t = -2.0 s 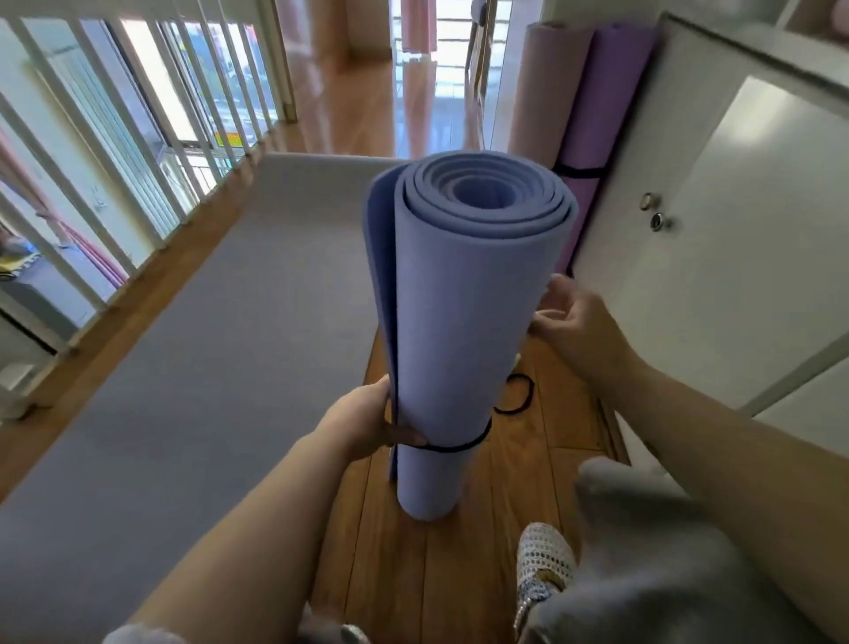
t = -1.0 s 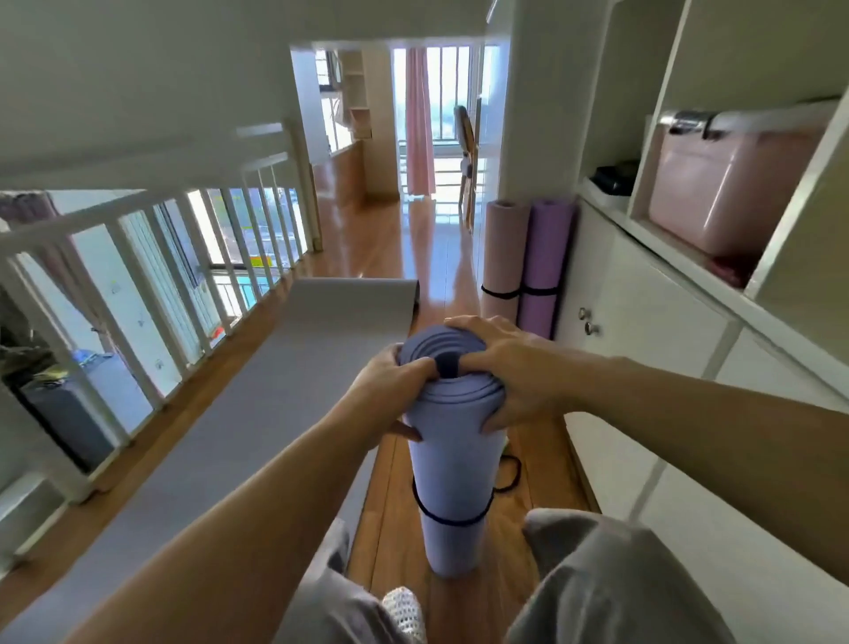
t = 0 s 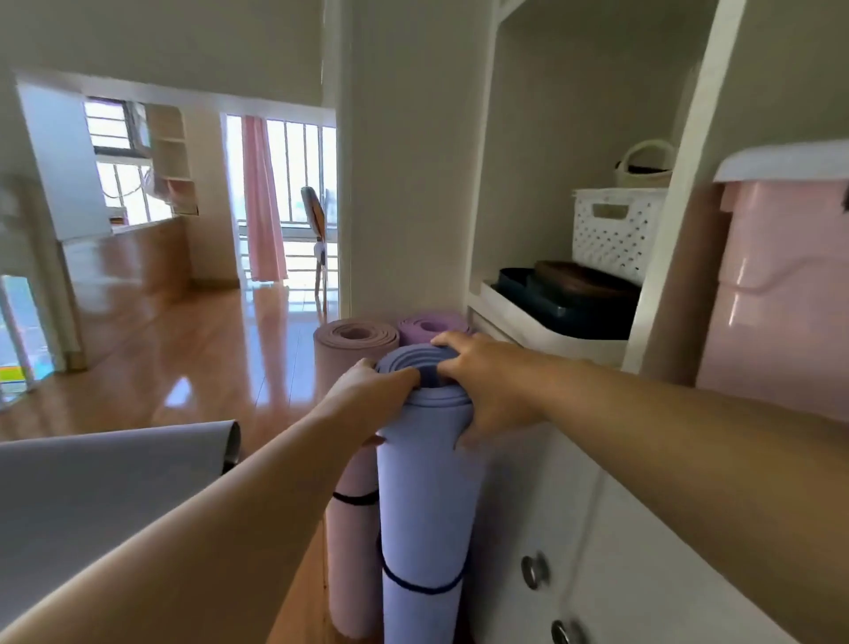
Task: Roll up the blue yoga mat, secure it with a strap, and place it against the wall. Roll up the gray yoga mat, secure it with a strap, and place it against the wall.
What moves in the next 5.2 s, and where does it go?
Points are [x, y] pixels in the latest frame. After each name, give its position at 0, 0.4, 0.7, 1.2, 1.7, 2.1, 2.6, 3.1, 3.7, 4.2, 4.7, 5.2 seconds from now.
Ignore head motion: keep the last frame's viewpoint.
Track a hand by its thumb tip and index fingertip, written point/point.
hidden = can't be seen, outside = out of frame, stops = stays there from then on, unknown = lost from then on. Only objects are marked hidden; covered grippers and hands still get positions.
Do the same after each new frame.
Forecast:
rolled blue yoga mat: [427, 498] [449, 459] [458, 454] [452, 451] outside stops
gray yoga mat: [93, 498] [93, 498] [93, 498] [93, 498] [93, 498] [93, 498] [93, 498] [93, 498] outside outside outside hidden
left hand: [411, 371]/[396, 367] [433, 349]/[423, 379] [431, 388]/[423, 422] [413, 391]/[413, 425] outside/[287, 582] unknown
right hand: [450, 441]/[427, 384] [453, 416]/[446, 353] [441, 402]/[445, 334] [433, 408]/[424, 331] [338, 597]/[331, 574] unknown

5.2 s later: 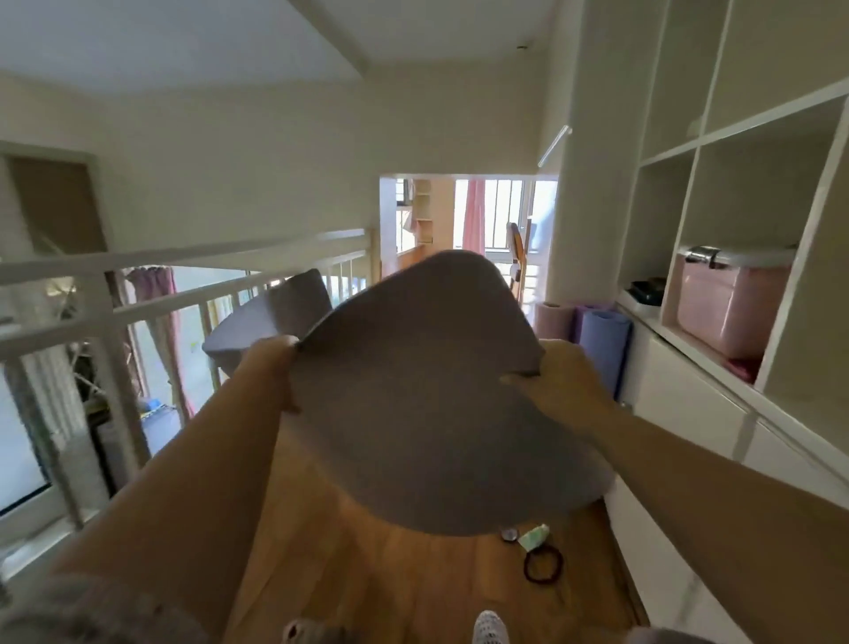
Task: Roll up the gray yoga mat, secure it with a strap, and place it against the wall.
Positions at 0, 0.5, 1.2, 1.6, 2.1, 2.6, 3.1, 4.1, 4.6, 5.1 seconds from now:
gray yoga mat: [418, 392] [337, 459] [359, 457] [378, 485] [408, 553] [386, 441] [430, 499] [418, 573] [410, 562] [410, 582]
left hand: [302, 340]/[294, 345] [261, 411]/[263, 356] [321, 547]/[322, 427] [294, 570]/[312, 528] outside [299, 453]/[282, 449] [410, 626]/[384, 535] outside [442, 631]/[422, 614] outside
right hand: [499, 369]/[507, 354] [319, 453]/[327, 437] [421, 451]/[432, 440] [439, 524]/[435, 510] outside/[430, 577] [444, 423]/[435, 391] [474, 542]/[478, 529] outside/[509, 636] outside/[490, 601] outside

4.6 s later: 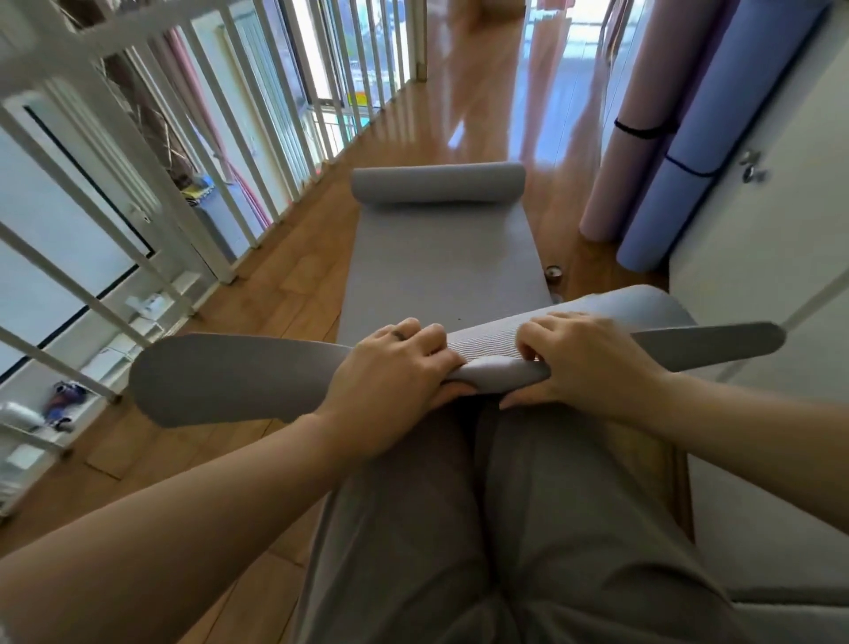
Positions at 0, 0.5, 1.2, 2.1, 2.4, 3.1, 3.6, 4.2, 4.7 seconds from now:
gray yoga mat: [451, 319] [447, 340] [449, 325] [457, 319] [459, 336] [459, 370] [452, 337] [459, 335] [460, 328]
left hand: [471, 381]/[452, 364] [450, 427]/[449, 398] [439, 398]/[435, 394] [432, 412]/[419, 393] [423, 426]/[409, 397] [427, 472]/[423, 458] [430, 399]/[442, 384] [421, 426]/[415, 392] [440, 400]/[419, 364]
right hand: [498, 397]/[529, 358] [510, 416]/[538, 394] [520, 392]/[548, 383] [521, 364]/[542, 372] [534, 413]/[550, 379] [554, 464]/[580, 442] [538, 395]/[565, 388] [534, 393]/[564, 386] [532, 388]/[560, 369]

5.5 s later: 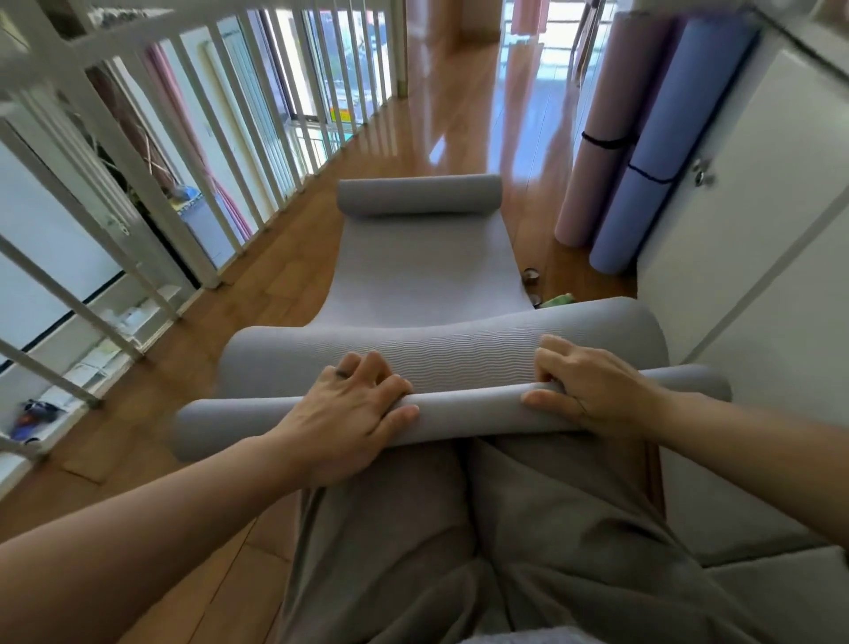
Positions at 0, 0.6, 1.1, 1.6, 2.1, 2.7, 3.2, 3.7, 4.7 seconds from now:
gray yoga mat: [438, 335] [432, 317] [440, 313] [432, 294] [437, 355] [428, 332] [433, 317] [434, 307] [444, 346]
left hand: [420, 415]/[420, 393] [419, 398]/[408, 370] [425, 367]/[416, 345] [434, 365]/[416, 312] [448, 464]/[429, 407] [432, 394]/[419, 381] [442, 350]/[431, 344] [451, 380]/[436, 336] [440, 449]/[446, 386]
right hand: [526, 392]/[543, 386] [497, 340]/[535, 346] [486, 386]/[527, 346] [491, 358]/[517, 325] [502, 434]/[523, 396] [476, 365]/[498, 341] [471, 400]/[470, 342] [470, 378]/[468, 331] [496, 469]/[478, 387]

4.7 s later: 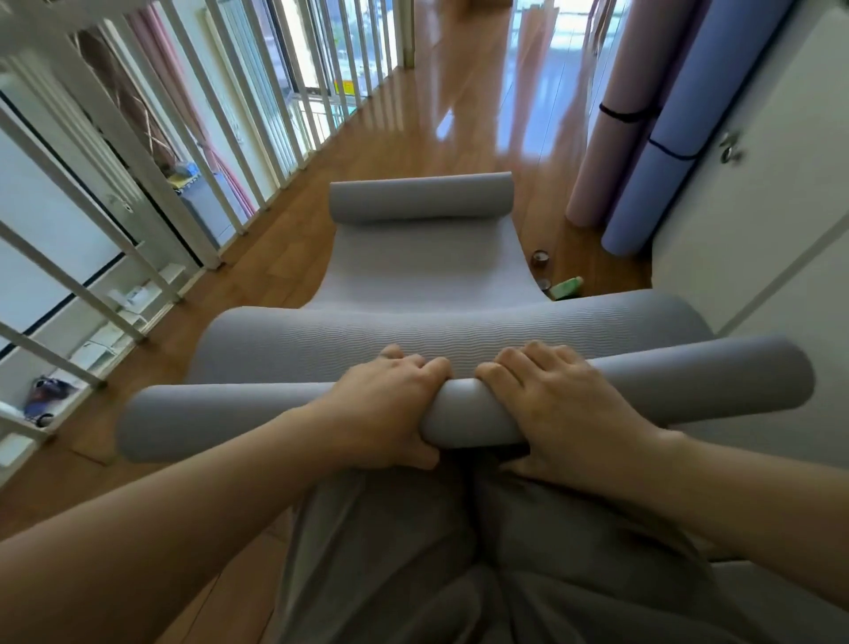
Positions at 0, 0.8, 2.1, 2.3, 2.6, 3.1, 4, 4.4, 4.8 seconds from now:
gray yoga mat: [448, 339] [441, 303] [446, 355] [452, 357] [449, 341] [450, 325] [453, 327] [460, 381] [458, 363]
left hand: [443, 448]/[450, 381] [442, 384]/[462, 309] [441, 446]/[469, 364] [439, 473]/[460, 378] [446, 439]/[456, 349] [449, 396]/[458, 315] [447, 370]/[462, 256] [446, 478]/[464, 370] [451, 448]/[458, 350]
right hand: [502, 470]/[484, 382] [479, 391]/[465, 340] [497, 479]/[481, 402] [494, 504]/[476, 393] [478, 444]/[456, 356] [476, 402]/[466, 333] [480, 393]/[463, 312] [487, 498]/[459, 372] [495, 451]/[462, 356]

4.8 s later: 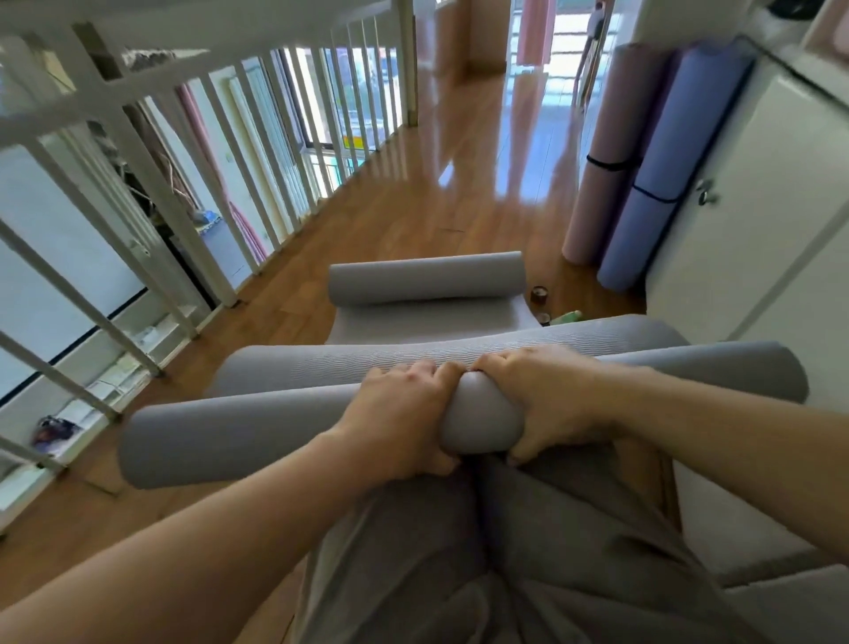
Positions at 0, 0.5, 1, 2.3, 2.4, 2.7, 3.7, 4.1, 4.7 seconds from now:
gray yoga mat: [464, 378] [464, 358] [464, 341] [459, 373] [458, 368] [458, 354] [471, 392] [470, 373] [461, 348]
left hand: [459, 456]/[464, 367] [450, 416]/[460, 332] [453, 389]/[456, 311] [461, 433]/[467, 344] [464, 420]/[460, 341] [448, 405]/[449, 320] [464, 458]/[468, 357] [466, 432]/[465, 335] [449, 391]/[451, 297]
right hand: [500, 456]/[468, 373] [484, 422]/[461, 355] [486, 393]/[470, 334] [474, 441]/[455, 347] [476, 430]/[459, 349] [474, 412]/[461, 328] [486, 464]/[459, 369] [481, 433]/[457, 348] [472, 392]/[456, 314]

